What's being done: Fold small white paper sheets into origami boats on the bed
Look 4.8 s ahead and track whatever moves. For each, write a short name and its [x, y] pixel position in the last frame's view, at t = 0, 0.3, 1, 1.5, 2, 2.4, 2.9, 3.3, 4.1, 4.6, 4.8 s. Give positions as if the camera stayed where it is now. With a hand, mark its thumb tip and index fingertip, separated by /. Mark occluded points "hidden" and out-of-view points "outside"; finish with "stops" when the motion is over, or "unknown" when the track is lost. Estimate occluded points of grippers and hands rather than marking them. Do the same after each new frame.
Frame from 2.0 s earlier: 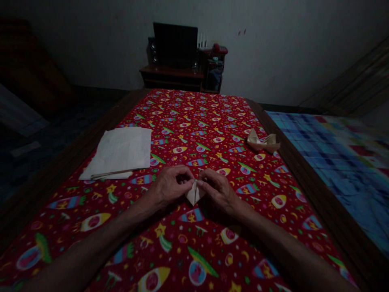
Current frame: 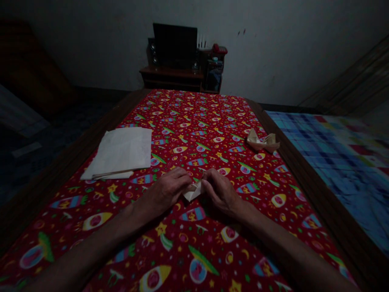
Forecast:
left hand: [192, 188]/[191, 190] [192, 189]/[191, 191] [181, 189]/[185, 190] [194, 195]/[195, 173] [190, 196]/[195, 180] [193, 191]/[192, 192] [190, 187]/[183, 190] [186, 185]/[189, 173] [183, 205]/[195, 192] [187, 205]/[197, 190] [179, 204]/[189, 193]
right hand: [205, 184]/[204, 186] [200, 191]/[199, 192] [208, 190]/[207, 192] [208, 188]/[210, 194] [201, 197]/[200, 185] [200, 195]/[199, 195] [202, 189]/[208, 194] [204, 187]/[208, 185] [202, 217]/[197, 192] [200, 214]/[195, 192] [208, 213]/[201, 195]

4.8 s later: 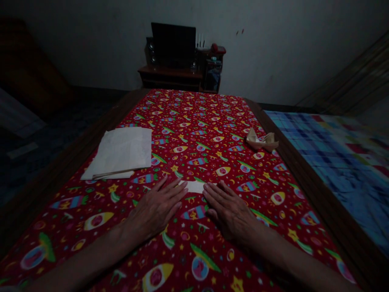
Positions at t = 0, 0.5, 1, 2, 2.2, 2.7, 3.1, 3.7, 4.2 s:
white origami paper boat: [194, 187] [196, 187] [196, 189] [193, 191] [194, 190] [192, 194] [195, 195] [198, 176] [198, 178]
left hand: [180, 203]/[190, 192] [179, 191]/[187, 184] [186, 191]/[192, 186] [184, 191]/[194, 174] [185, 188]/[189, 170] [189, 189]/[193, 174] [193, 189]/[192, 166] [192, 186]/[193, 186] [193, 185]/[192, 180]
right hand: [209, 211]/[201, 193] [213, 201]/[205, 195] [207, 189]/[205, 191] [204, 195]/[206, 201] [207, 194]/[208, 198] [203, 197]/[202, 201] [206, 195]/[204, 200] [204, 180]/[199, 185] [204, 181]/[198, 187]

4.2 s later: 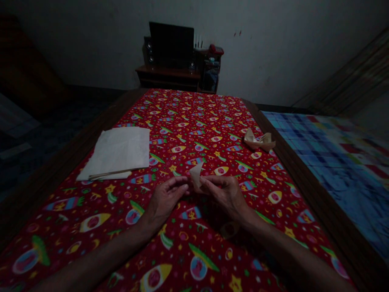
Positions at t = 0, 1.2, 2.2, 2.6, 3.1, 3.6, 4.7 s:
white origami paper boat: [196, 178] [200, 180] [199, 186] [199, 184] [263, 132] hidden [258, 139]
left hand: [191, 185]/[191, 180] [194, 187]/[196, 181] [195, 186]/[200, 189] [195, 190]/[203, 190] [193, 187]/[199, 188] stops
right hand: [202, 180]/[197, 187] [204, 181]/[199, 187] [203, 186]/[197, 191] [205, 184]/[202, 192] [263, 126]/[265, 136] unknown

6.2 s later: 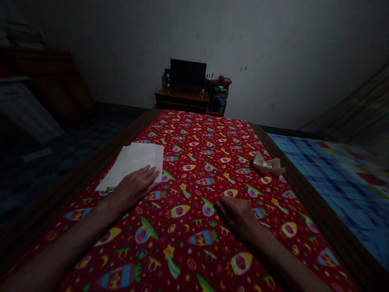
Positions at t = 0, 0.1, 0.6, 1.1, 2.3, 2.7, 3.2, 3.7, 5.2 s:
white lined paper sheet: [138, 161] [138, 161] [139, 162] [206, 187] [203, 192] [210, 189] [204, 186] [203, 187] [205, 193]
left hand: [158, 185]/[160, 175] [157, 183]/[159, 177] [161, 185]/[164, 179] [212, 226]/[210, 222] [187, 184]/[184, 186] [204, 199]/[206, 183] [209, 214]/[213, 196] [209, 213]/[213, 196] [195, 208]/[197, 188]
right hand: [218, 206]/[224, 214] [219, 206]/[224, 214] [219, 207]/[223, 213] [215, 216]/[206, 210] [218, 187]/[220, 191] [218, 187]/[219, 191] [218, 187]/[220, 191] [217, 186]/[219, 190] [207, 215]/[207, 192]

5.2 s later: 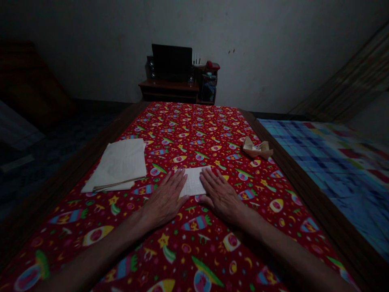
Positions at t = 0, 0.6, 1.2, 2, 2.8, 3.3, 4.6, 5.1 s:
white lined paper sheet: [193, 181] [194, 180] [195, 182] [205, 188] stops
left hand: [188, 197]/[189, 177] [182, 201]/[190, 189] [178, 193]/[188, 186] [192, 196]/[192, 197] [194, 182]/[191, 178] [210, 206]/[216, 190] [202, 208]/[206, 189] [199, 217]/[204, 199]
right hand: [199, 201]/[198, 180] [204, 203]/[201, 193] [201, 197]/[196, 196] [220, 198]/[216, 200] [216, 185]/[219, 192] [216, 184]/[220, 193] [211, 220]/[208, 194] [214, 221]/[210, 199]

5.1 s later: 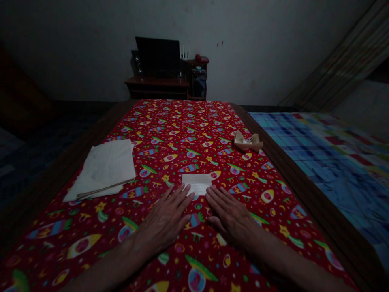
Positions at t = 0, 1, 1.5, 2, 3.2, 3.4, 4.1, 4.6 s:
left hand: [192, 216]/[197, 196] [186, 202]/[189, 197] [186, 194]/[187, 197] [186, 189]/[193, 174] [188, 188]/[195, 176] [188, 188]/[195, 177] [185, 184]/[188, 185] [184, 210]/[195, 201]
right hand: [207, 218]/[202, 196] [216, 200]/[209, 195] [208, 186]/[210, 188] [206, 191]/[203, 186] [206, 190]/[205, 179] [206, 190]/[204, 181] [206, 194]/[203, 196] [203, 205]/[200, 204]

